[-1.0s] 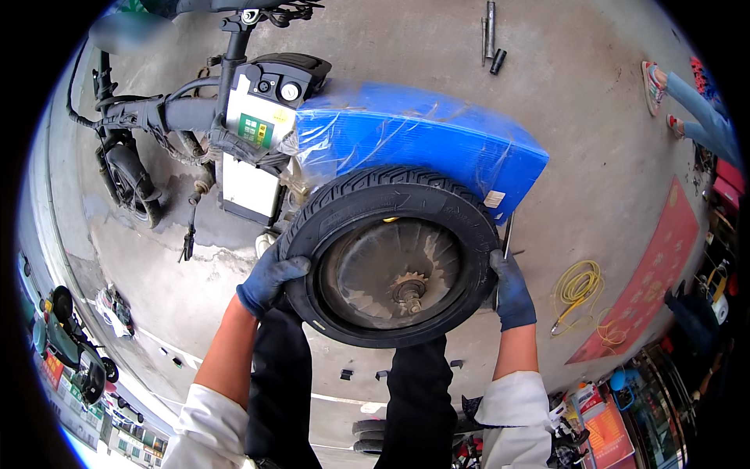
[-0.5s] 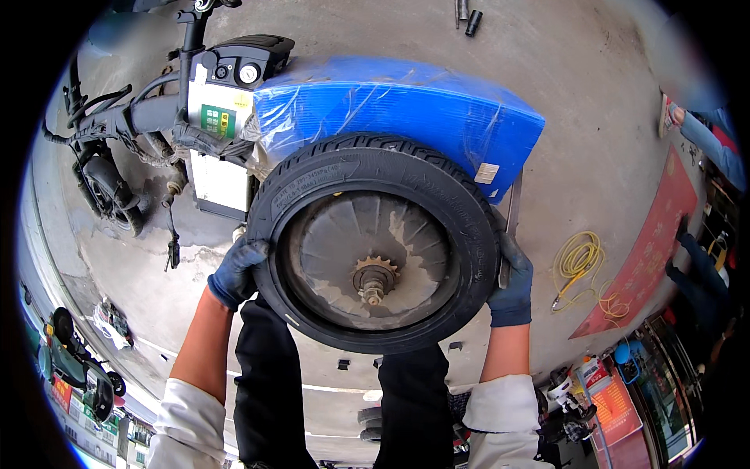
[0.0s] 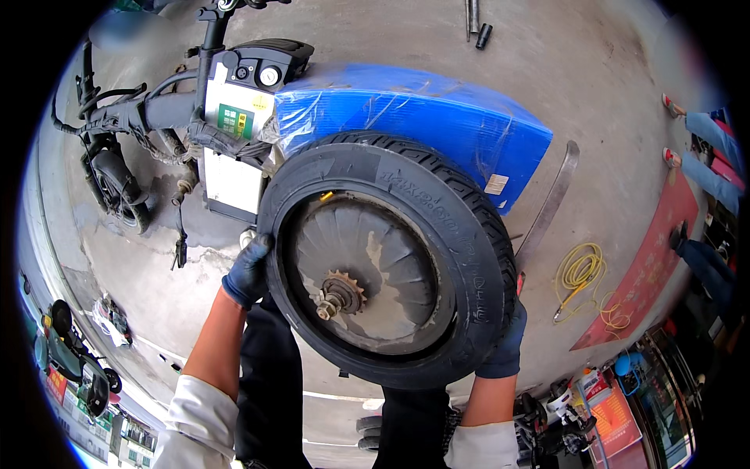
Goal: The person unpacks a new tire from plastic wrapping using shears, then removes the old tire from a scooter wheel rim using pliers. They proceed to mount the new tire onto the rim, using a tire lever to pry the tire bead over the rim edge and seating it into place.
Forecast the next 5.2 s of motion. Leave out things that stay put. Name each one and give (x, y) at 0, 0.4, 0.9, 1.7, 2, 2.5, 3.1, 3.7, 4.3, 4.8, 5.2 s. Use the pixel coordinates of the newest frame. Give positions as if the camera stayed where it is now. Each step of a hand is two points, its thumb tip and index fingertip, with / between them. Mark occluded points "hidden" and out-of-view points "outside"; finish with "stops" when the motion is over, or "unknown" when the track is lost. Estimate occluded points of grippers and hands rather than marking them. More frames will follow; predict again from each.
scooter wheel with black tire: (381, 260) (391, 245) (387, 245) (378, 252) (353, 277) (347, 276) (365, 229) (369, 224) (383, 232) (356, 231) (365, 237)
metal tire lever: (543, 220) (536, 193) hidden hidden (476, 237) (476, 237) hidden hidden (478, 247) (506, 255) (355, 310)
left hand: (264, 236)/(288, 225) (278, 252)/(290, 225) (274, 252)/(284, 224) (274, 229)/(284, 201) (236, 265)/(261, 216) (267, 305)/(305, 216) (305, 212)/(318, 148) (314, 178)/(321, 144) (329, 183)/(328, 133) (342, 178)/(339, 135) (361, 181)/(351, 136)
right hand: (512, 285)/(492, 265) (509, 237)/(497, 225) (526, 258)/(524, 235) (484, 284)/(476, 243) (433, 368)/(460, 286) (391, 352)/(416, 280) (413, 225)/(409, 170) (433, 223)/(438, 182) (476, 259)/(481, 260) (499, 291)/(495, 299) (409, 367)/(426, 360)

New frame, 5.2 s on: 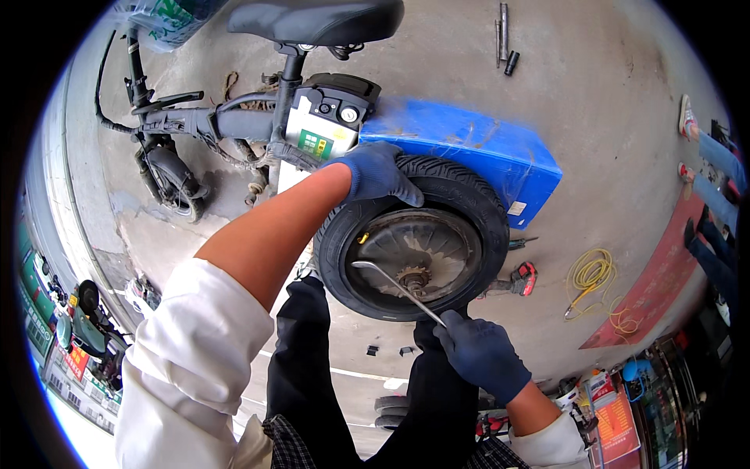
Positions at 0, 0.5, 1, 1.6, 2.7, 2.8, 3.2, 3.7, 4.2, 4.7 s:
scooter wheel with black tire: (412, 240) (400, 240) (394, 237) (401, 232) (388, 235) (389, 235) (395, 236) (393, 244) stops
metal tire lever: (404, 293) (348, 317) (319, 305) hidden (327, 290) (327, 288) (359, 303) (405, 287) (429, 311) (437, 316)
left hand: (413, 201)/(402, 161) (410, 201)/(397, 165) (407, 195)/(395, 159) (401, 198)/(389, 159) (336, 244)/(339, 216) (339, 245)/(340, 217) (350, 238)/(343, 214) (361, 239)/(357, 215) (366, 233)/(362, 211) (367, 235)/(357, 214)
right hand: (441, 335)/(453, 330) (337, 363)/(346, 360) (292, 339)/(297, 344) (250, 311)/(249, 313) (286, 293)/(282, 295) (286, 290)/(285, 292) (335, 307)/(337, 303) (375, 357)/(379, 350) (452, 340)/(450, 319) (455, 343)/(462, 330)

